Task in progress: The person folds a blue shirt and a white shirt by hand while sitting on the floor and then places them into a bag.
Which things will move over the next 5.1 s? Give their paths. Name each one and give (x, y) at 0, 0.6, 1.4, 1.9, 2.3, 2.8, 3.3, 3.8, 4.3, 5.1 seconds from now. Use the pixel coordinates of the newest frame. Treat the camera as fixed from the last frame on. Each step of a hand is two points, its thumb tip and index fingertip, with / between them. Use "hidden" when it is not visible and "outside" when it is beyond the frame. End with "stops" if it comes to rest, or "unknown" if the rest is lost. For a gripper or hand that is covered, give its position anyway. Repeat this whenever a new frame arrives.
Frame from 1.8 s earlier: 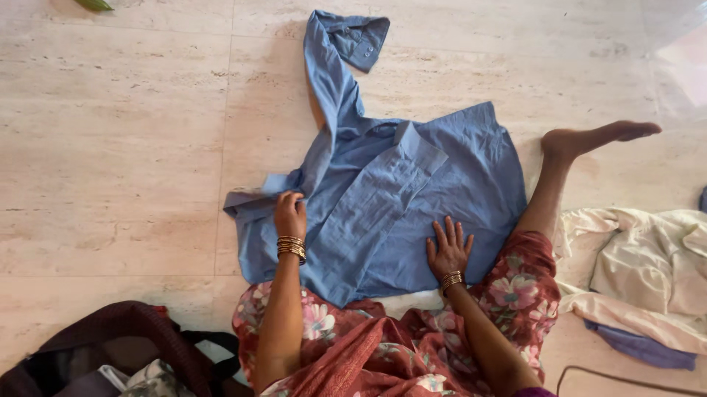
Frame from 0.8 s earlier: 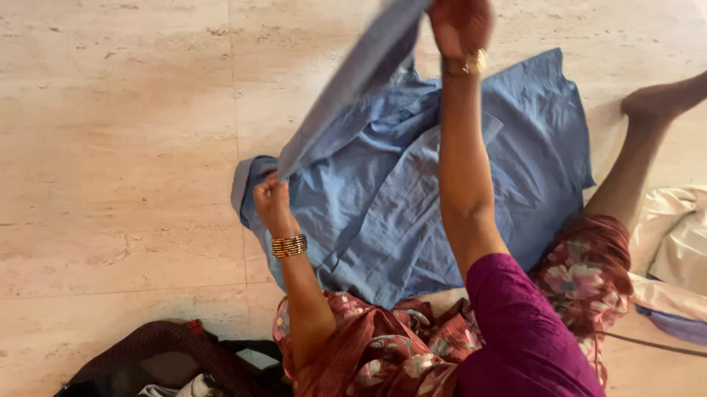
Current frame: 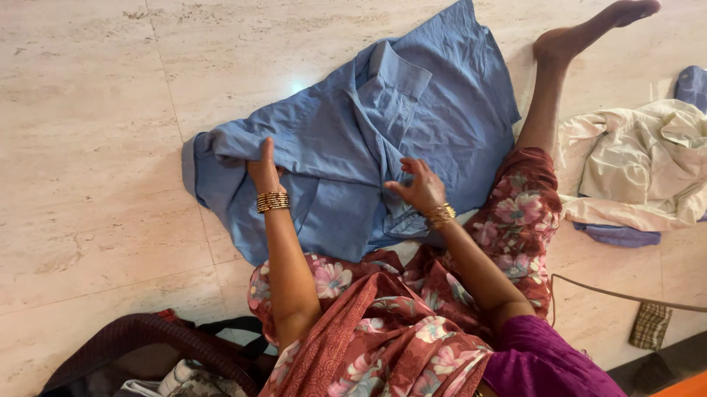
blue long-sleeved shirt: (356, 149) (349, 150) (352, 148) (352, 158) (353, 161) (345, 151) (342, 156) (352, 131) (353, 134) (348, 125)
left hand: (262, 142)/(250, 144) (252, 142)/(241, 136) (274, 130)/(273, 125) (266, 138)/(265, 132) (260, 141)/(267, 130) (273, 138)/(274, 130) (317, 136)/(323, 128) (277, 102)/(283, 95) (272, 112)/(256, 111) (295, 10)/outside
right hand: (390, 186)/(405, 164) (414, 123)/(420, 114) (391, 169)/(416, 157) (469, 90)/(477, 81) (323, 81)/(331, 78) (395, 165)/(401, 140) (510, 150)/(514, 141) (469, 153)/(465, 149) (451, 163)/(463, 146) (402, 151)/(409, 128)

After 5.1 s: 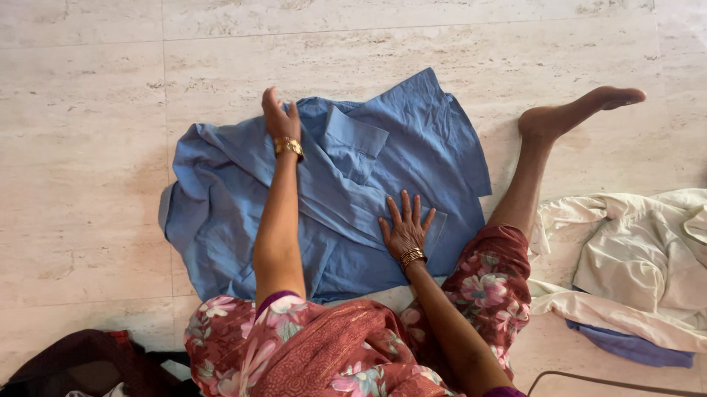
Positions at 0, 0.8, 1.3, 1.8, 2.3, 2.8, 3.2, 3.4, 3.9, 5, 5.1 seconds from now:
blue long-sleeved shirt: (329, 193) (329, 193) (326, 191) (327, 183) (340, 201) (336, 203) (337, 209) (340, 204) (333, 207) stops
left hand: (292, 100)/(273, 86) (323, 189)/(309, 169) (325, 187)/(310, 167) (341, 262)/(339, 233) (328, 295)/(323, 292) (326, 294)/(322, 291) (325, 260)/(319, 260) (320, 216)/(316, 216) (351, 119)/(342, 104) (358, 165)/(344, 150) (359, 164)/(345, 149)
right hand: (380, 221)/(390, 199) (447, 135)/(456, 135) (463, 140)/(468, 139) (467, 162)/(466, 151) (484, 176)/(482, 167) (465, 198)/(474, 185) (453, 193)/(455, 183) (413, 196)/(422, 178) (404, 203)/(409, 185) (447, 90)/(455, 89) (474, 79)/(477, 81)

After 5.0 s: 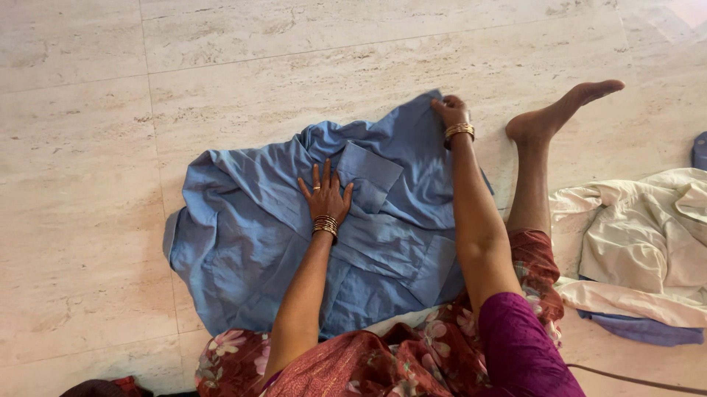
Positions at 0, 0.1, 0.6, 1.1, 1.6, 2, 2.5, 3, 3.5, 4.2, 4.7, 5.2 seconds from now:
blue long-sleeved shirt: (326, 229) (326, 226) (332, 226) (323, 225) (307, 212) (307, 206) (336, 222) (364, 211) (345, 208) (351, 201) (349, 203) (344, 214)
left hand: (351, 184)/(335, 170) (351, 183)/(336, 169) (347, 184)/(332, 165) (260, 182)/(240, 164) (255, 165)/(237, 147) (255, 166)/(236, 148) (313, 252)/(300, 232) (286, 275)/(255, 269) (272, 287)/(237, 298) (301, 296)/(291, 295) (269, 285)/(266, 297) (264, 301)/(255, 306)
right hand: (431, 98)/(440, 97) (458, 86)/(460, 87) (370, 171)/(374, 148) (368, 165)/(373, 143) (336, 227)/(338, 198) (338, 227)/(339, 199) (404, 235)/(412, 211) (460, 245)/(473, 228) (460, 263)/(465, 255) (464, 242)/(455, 256) (461, 246)/(458, 248) (470, 245)/(480, 242)

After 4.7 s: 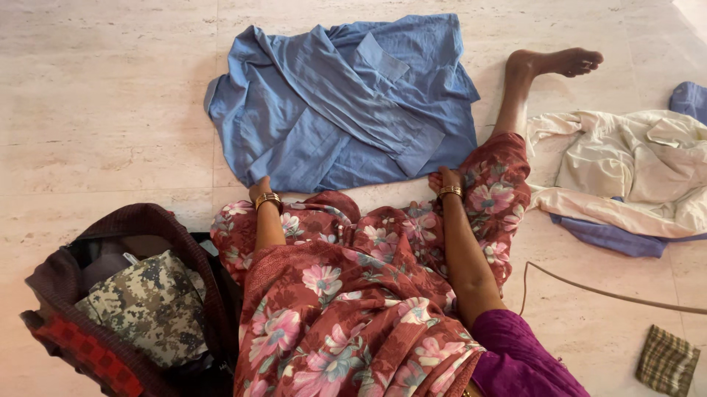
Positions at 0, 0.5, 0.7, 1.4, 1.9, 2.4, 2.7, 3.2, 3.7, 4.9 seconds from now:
blue long-sleeved shirt: (345, 105) (339, 112) (341, 116) (338, 104) (331, 108) (338, 114) (337, 120) (334, 119) (332, 122) (349, 126)
left hand: (268, 168)/(263, 182) (261, 178)/(253, 184) (251, 180)/(235, 184) (245, 171)/(225, 169) (340, 192)/(338, 177) (342, 173)/(334, 154) (337, 171)/(331, 151) (352, 166)/(342, 152) (350, 154)/(359, 146) (320, 154)/(327, 146)
right hand: (438, 160)/(435, 164) (446, 160)/(456, 161) (458, 158)/(468, 158) (445, 150)/(451, 141) (402, 124)/(411, 97) (405, 155)/(403, 150) (394, 89)/(395, 89) (396, 93)/(397, 95) (384, 96)/(386, 99) (349, 177)/(340, 181)

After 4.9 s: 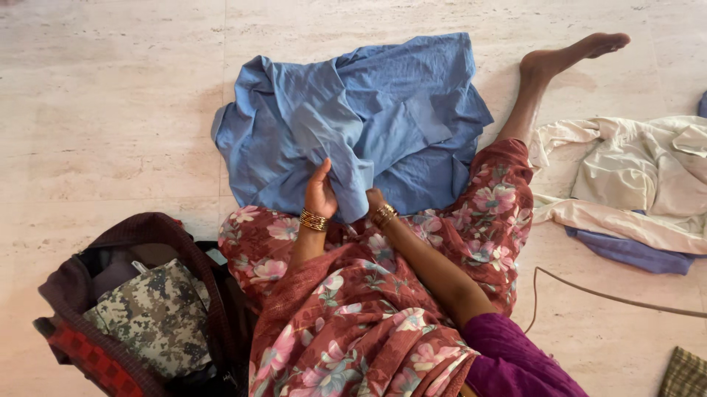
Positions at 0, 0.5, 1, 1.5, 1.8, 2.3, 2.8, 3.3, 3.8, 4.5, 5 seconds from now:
blue long-sleeved shirt: (353, 130) (347, 126) (351, 129) (349, 131) (354, 131) (348, 131) (336, 129) (329, 139) (319, 135) (312, 120) (314, 111)
left hand: (324, 160)/(332, 151) (366, 178)/(371, 171) (364, 186)/(371, 186) (377, 191)/(370, 184) (393, 191)/(387, 167) (395, 183)/(394, 178) (357, 166)/(362, 161) (261, 90)/(268, 94) (273, 89)/(274, 90) (270, 62)/(268, 68) (269, 52)/(248, 46)
right hand: (353, 179)/(344, 183) (407, 138)/(377, 137) (413, 171)/(407, 167) (423, 173)/(420, 165) (429, 133)/(425, 121) (435, 167)/(436, 153) (416, 150)/(422, 135) (370, 148)/(371, 137) (371, 131)/(374, 125) (351, 71)/(353, 72) (360, 12)/(359, 12)

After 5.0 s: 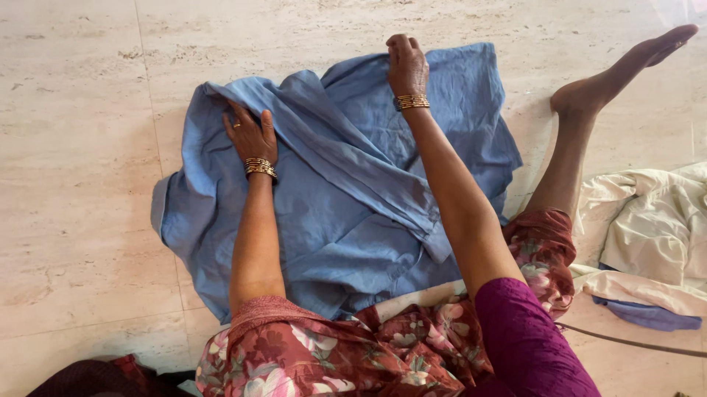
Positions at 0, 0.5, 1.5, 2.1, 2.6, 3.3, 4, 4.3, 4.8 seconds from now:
blue long-sleeved shirt: (337, 182) (336, 188) (337, 173) (362, 180) (375, 197) (380, 199) (363, 189) (363, 196) (366, 188)
left hand: (270, 111)/(233, 97) (277, 108)/(242, 97) (268, 103)/(233, 92) (343, 314)/(341, 271) (320, 302)/(324, 298) (338, 327)/(329, 332) (344, 318)/(328, 317) (349, 326)/(332, 322) (323, 296)/(320, 293)
right hand: (389, 49)/(387, 47) (474, 111)/(496, 95) (501, 156)/(521, 146) (503, 165)/(520, 147) (435, 260)/(437, 256) (415, 266)/(412, 264) (485, 213)/(488, 203) (494, 212)/(517, 196) (503, 208)/(515, 207)

